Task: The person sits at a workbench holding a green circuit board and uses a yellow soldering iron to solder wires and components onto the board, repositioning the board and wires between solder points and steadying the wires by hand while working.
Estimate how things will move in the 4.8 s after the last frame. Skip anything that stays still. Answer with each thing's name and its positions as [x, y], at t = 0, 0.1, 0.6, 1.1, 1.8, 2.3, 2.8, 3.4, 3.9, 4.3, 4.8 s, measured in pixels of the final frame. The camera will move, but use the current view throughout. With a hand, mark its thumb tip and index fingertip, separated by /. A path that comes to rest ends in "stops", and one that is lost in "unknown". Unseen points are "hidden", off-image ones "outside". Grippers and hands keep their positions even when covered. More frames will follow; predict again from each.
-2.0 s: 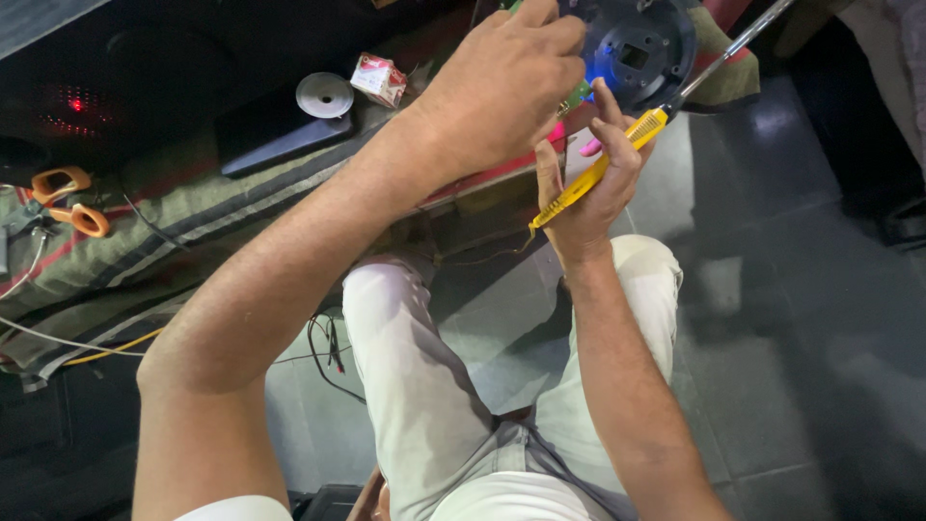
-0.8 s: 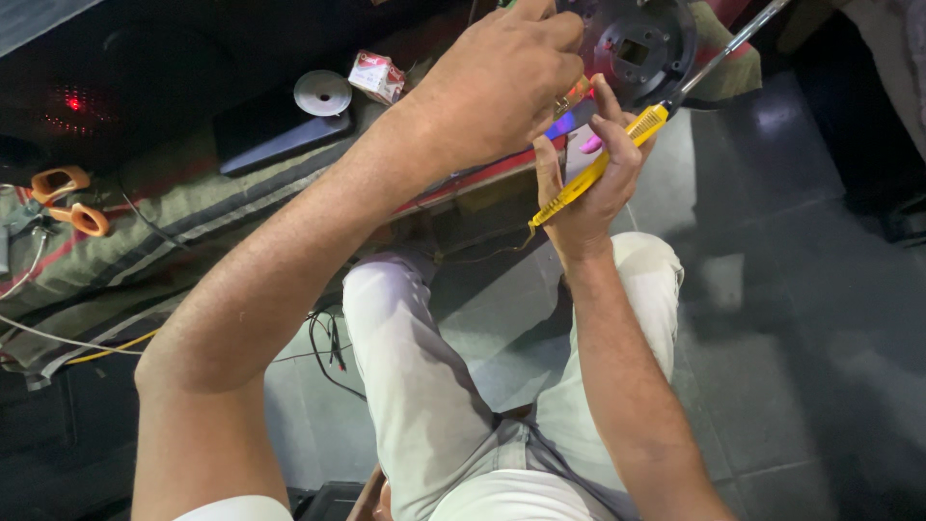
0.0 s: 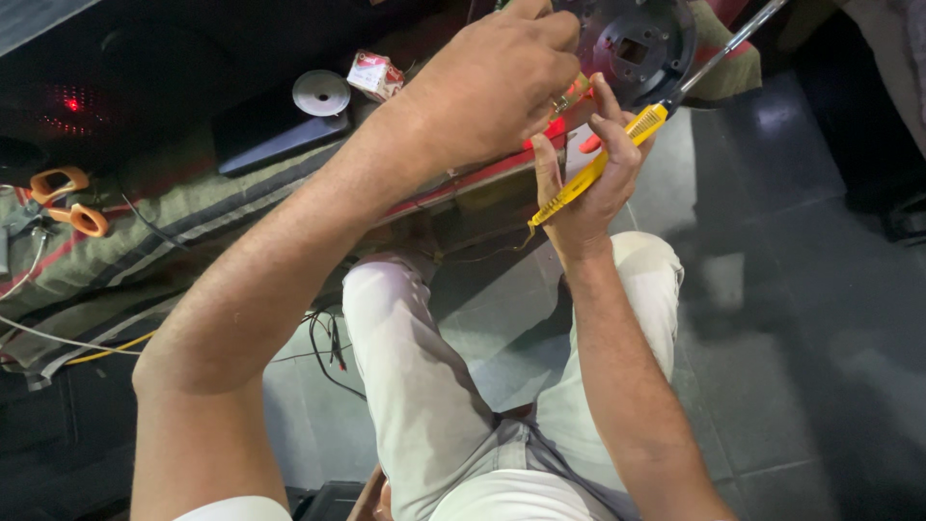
yellow soldering iron: [644, 124] [646, 124] [647, 127] [646, 127] [646, 128] [672, 128] [630, 119] [648, 115] [656, 111] [662, 115] [647, 141]
green circuit board: [572, 93] [572, 92] [567, 78] [566, 77] [565, 85] [559, 88] [557, 83] [556, 80] [562, 82] [565, 73] [566, 86]
left hand: [550, 106]/[552, 91] [556, 105]/[552, 91] [535, 127]/[542, 111] [539, 121]/[566, 94] [527, 98]/[537, 95] [541, 98]/[546, 83] [538, 93]/[543, 66] [522, 106]/[532, 90] [542, 122]/[557, 83] [549, 112]/[551, 85] [539, 116]/[536, 106]
right hand: [533, 136]/[595, 127] [534, 135]/[596, 126] [537, 134]/[600, 127] [536, 136]/[598, 125] [533, 136]/[597, 126] [570, 122]/[618, 127] [533, 124]/[575, 126] [557, 114]/[592, 114] [562, 113]/[601, 114] [566, 118]/[606, 117] [535, 143]/[597, 140]

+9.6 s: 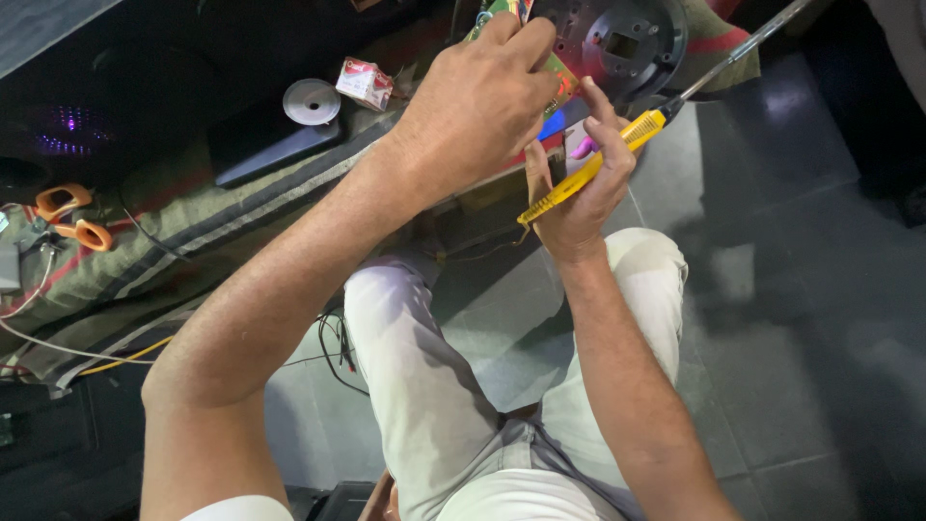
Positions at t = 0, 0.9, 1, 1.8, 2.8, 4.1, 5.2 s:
left hand: [535, 108]/[533, 91] [536, 130]/[531, 103] [537, 126]/[534, 101] [540, 110]/[541, 89] [541, 107]/[539, 87] [535, 121]/[531, 103] [532, 139]/[544, 101]

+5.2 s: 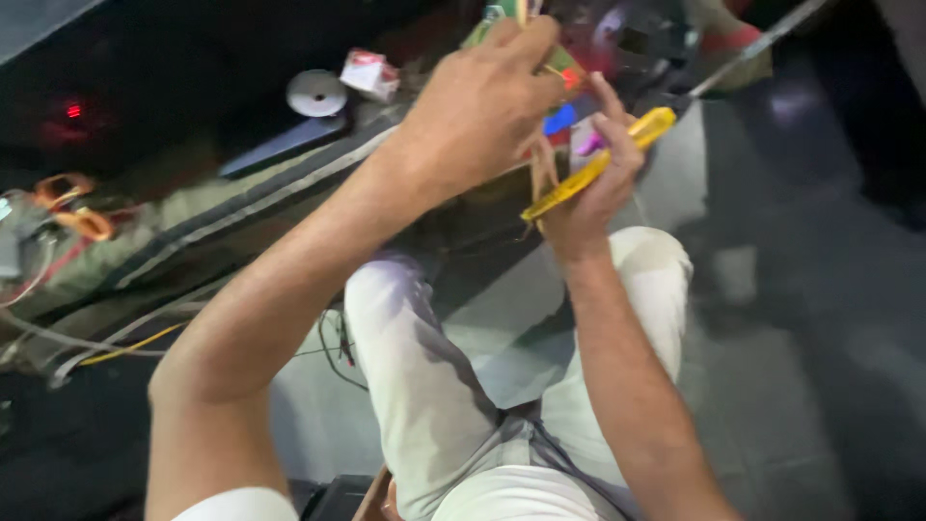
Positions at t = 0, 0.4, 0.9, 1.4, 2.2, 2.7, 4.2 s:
left hand: [534, 133]/[546, 95] [534, 133]/[536, 102] [543, 119]/[538, 98] [539, 123]/[544, 95] [546, 119]/[547, 95] [547, 114]/[547, 89] [536, 109]/[534, 89]
right hand: [531, 135]/[596, 123] [532, 131]/[598, 122] [534, 131]/[597, 122] [533, 132]/[598, 124] [531, 133]/[598, 125] [531, 134]/[595, 127] [548, 123]/[605, 118]

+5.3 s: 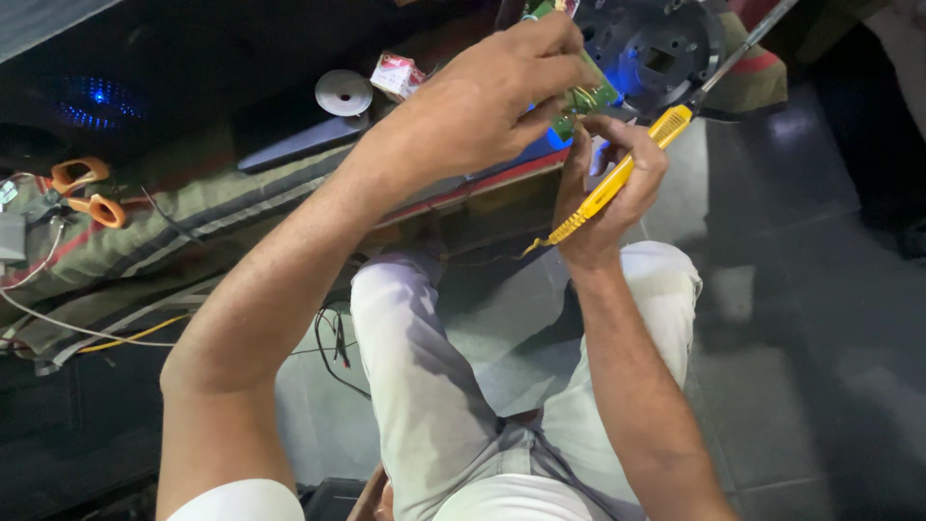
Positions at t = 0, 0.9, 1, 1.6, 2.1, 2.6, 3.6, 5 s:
yellow soldering iron: [667, 129] [637, 141] [654, 151] [673, 160] stops
green circuit board: [582, 90] [593, 103] [591, 105] [585, 113] [591, 114] [593, 108] stops
left hand: [562, 111]/[594, 82] [579, 107]/[584, 99] [579, 105]/[587, 98] [559, 110]/[577, 96] [573, 118]/[570, 101] [573, 106]/[569, 93] stops
right hand: [577, 131]/[613, 130] [553, 141]/[593, 143] [560, 145]/[605, 150] [557, 152]/[625, 149] stops

